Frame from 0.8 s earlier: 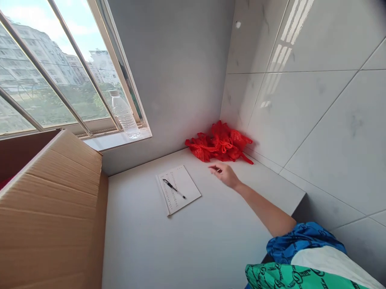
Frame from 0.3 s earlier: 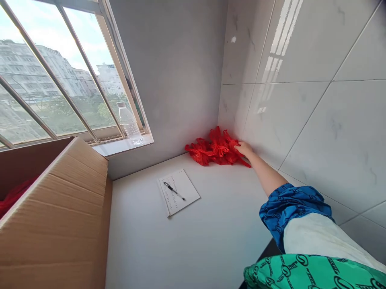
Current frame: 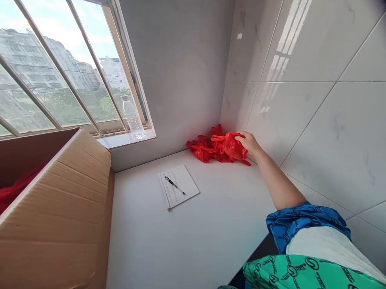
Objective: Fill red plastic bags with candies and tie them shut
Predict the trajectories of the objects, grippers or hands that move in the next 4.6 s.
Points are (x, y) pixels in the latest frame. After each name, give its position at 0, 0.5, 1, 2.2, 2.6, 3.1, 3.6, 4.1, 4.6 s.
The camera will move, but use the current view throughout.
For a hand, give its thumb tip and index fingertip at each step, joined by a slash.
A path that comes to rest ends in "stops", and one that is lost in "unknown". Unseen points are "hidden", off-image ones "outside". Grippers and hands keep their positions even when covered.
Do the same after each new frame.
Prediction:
red plastic bag: (234, 146) (181, 207) (179, 209) (183, 209) (188, 215) (183, 215) (178, 216) (179, 224) (186, 226)
right hand: (235, 138)/(231, 137) (195, 191)/(187, 186) (187, 207)/(185, 197) (192, 204)/(183, 199) (192, 207)/(186, 191) (196, 205)/(200, 199) (197, 207)/(199, 211) (193, 212)/(191, 204) (187, 227)/(180, 210)

